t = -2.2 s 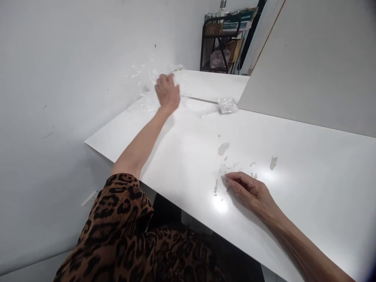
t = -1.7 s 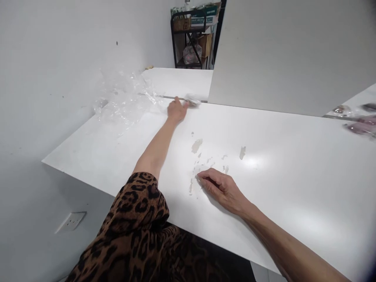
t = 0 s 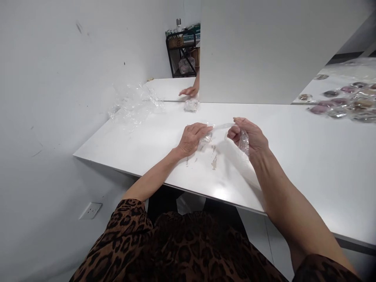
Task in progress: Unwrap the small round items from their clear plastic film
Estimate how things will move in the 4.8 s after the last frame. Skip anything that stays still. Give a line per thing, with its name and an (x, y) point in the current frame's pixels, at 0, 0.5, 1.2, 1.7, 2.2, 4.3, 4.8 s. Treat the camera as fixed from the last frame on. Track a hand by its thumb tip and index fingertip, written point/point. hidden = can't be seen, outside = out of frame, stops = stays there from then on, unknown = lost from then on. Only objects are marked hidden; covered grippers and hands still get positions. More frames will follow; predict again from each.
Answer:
clear plastic film wrapper: (210, 133) (226, 149) (193, 139) (196, 130) hidden hidden hidden
dark gold item in clear packet: (211, 140) (220, 155) hidden hidden hidden (223, 136) (223, 136)
left hand: (202, 138)/(211, 128) (216, 141)/(212, 144) (199, 122)/(197, 120) (201, 124)/(198, 129) unknown
right hand: (232, 118)/(236, 123) (253, 109)/(241, 109) (211, 132)/(215, 137) (229, 120)/(225, 126) (209, 136)/(215, 121) unknown

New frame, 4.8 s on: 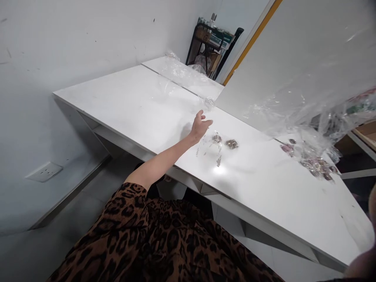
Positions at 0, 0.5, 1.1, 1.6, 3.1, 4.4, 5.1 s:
clear plastic film wrapper: hidden (236, 118) (226, 92) (220, 76) stops
small round brownish item in clear packet: (217, 139) (217, 139) (217, 139) (217, 139) (262, 151) (297, 145) hidden
dark gold item in clear packet: (232, 144) (232, 144) (232, 144) (232, 144) (273, 157) (305, 148) hidden
left hand: (211, 121)/(202, 110) (241, 148)/(241, 135) unknown

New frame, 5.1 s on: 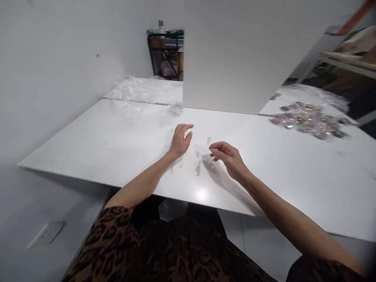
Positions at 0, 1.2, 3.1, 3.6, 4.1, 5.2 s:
clear plastic film wrapper: (176, 110) (197, 149) (206, 148) (198, 111) (202, 83) (141, 131)
small round pink item in clear packet: hidden (190, 153) (194, 147) (196, 152) (196, 157) (198, 161)
left hand: (189, 133)/(193, 126) (206, 123)/(207, 124) (198, 130)/(198, 135) (177, 89)/(187, 91) outside (71, 98)/(78, 104)
right hand: (210, 150)/(211, 149) (203, 152)/(201, 144) (216, 138)/(213, 141) (218, 134)/(214, 140) (213, 136)/(215, 139) (191, 164)/(189, 157)

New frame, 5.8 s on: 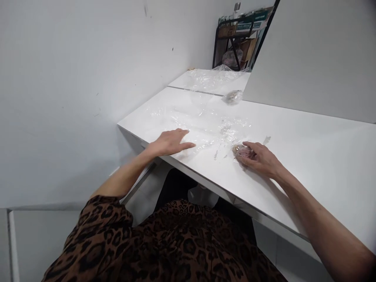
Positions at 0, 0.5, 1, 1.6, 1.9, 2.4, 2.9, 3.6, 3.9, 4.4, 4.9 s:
clear plastic film wrapper: (203, 129) (204, 112) (196, 59) (204, 77) (204, 77) (204, 77) (204, 77) (204, 77) hidden hidden hidden
small round gold item in clear packet: (237, 149) (235, 149) (237, 149) (238, 147) (245, 136) (269, 139) (361, 157) hidden hidden hidden hidden
small round pink item in clear packet: (247, 153) (243, 152) (245, 155) (250, 152) (270, 143) (271, 148) (368, 168) hidden hidden hidden hidden
clear plastic film wrapper: (233, 97) (233, 97) (233, 97) (233, 97) (233, 97) (233, 97) (233, 97) (233, 97) (233, 97) (234, 93) (248, 121)
left hand: (194, 145)/(187, 136) (188, 110)/(184, 111) (186, 40)/(176, 32) (242, 146)/(239, 144) (250, 135)/(243, 132) (267, 136)/(259, 134) (271, 137)/(265, 134) (256, 132)/(256, 129) (233, 109)/(232, 104) (238, 99)/(236, 92) (238, 111)/(239, 121)
right hand: (238, 157)/(239, 144) (239, 156)/(239, 149) (242, 159)/(241, 147) (243, 155)/(243, 150) (262, 140)/(268, 144) (275, 133)/(266, 137) (363, 147)/(365, 152) (274, 147)/(276, 148) (237, 151)/(234, 153) (238, 152)/(233, 154) (261, 139)/(268, 132)

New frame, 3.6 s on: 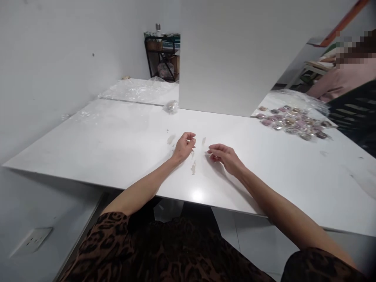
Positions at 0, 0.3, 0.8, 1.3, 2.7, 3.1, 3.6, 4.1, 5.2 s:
clear plastic film wrapper: (172, 107) (172, 107) (173, 106) (186, 132) (194, 154) (180, 149) (183, 149) (183, 147) hidden
small round dark brown items in clear packets: hidden hidden hidden (181, 134) (188, 158) (180, 150) (183, 151) (187, 144) (203, 157)
left hand: (195, 139)/(195, 136) (174, 121)/(173, 116) (177, 111)/(174, 105) (177, 124)/(180, 133) (190, 147)/(192, 145) (179, 136)/(178, 136) (186, 142)/(177, 136) (169, 128)/(169, 136) unknown
right hand: (209, 150)/(211, 149) (184, 162)/(183, 163) (186, 162)/(183, 164) (198, 146)/(203, 138) (210, 129)/(204, 132) (187, 149)/(188, 149) (187, 149)/(193, 150) (195, 145)/(198, 142) (198, 142)/(199, 144)

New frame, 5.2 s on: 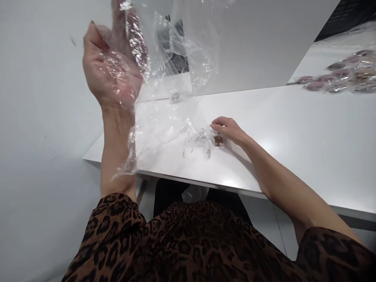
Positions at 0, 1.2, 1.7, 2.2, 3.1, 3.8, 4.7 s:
clear plastic film wrapper: hidden (144, 146) (145, 147) (144, 146) (149, 157) (125, 88) (121, 100)
small round dark brown items in clear packets: (219, 140) (198, 145) (242, 136) (301, 79) hidden hidden hidden
small items bundled in clear film: (175, 97) (175, 97) (175, 97) (175, 97) (175, 97) (175, 97) (194, 113)
right hand: (211, 125)/(213, 127) (193, 151)/(200, 146) (236, 136)/(246, 132) (287, 72)/(298, 74) (165, 158)/(168, 157) (192, 147)/(190, 149) (201, 125)/(204, 124)

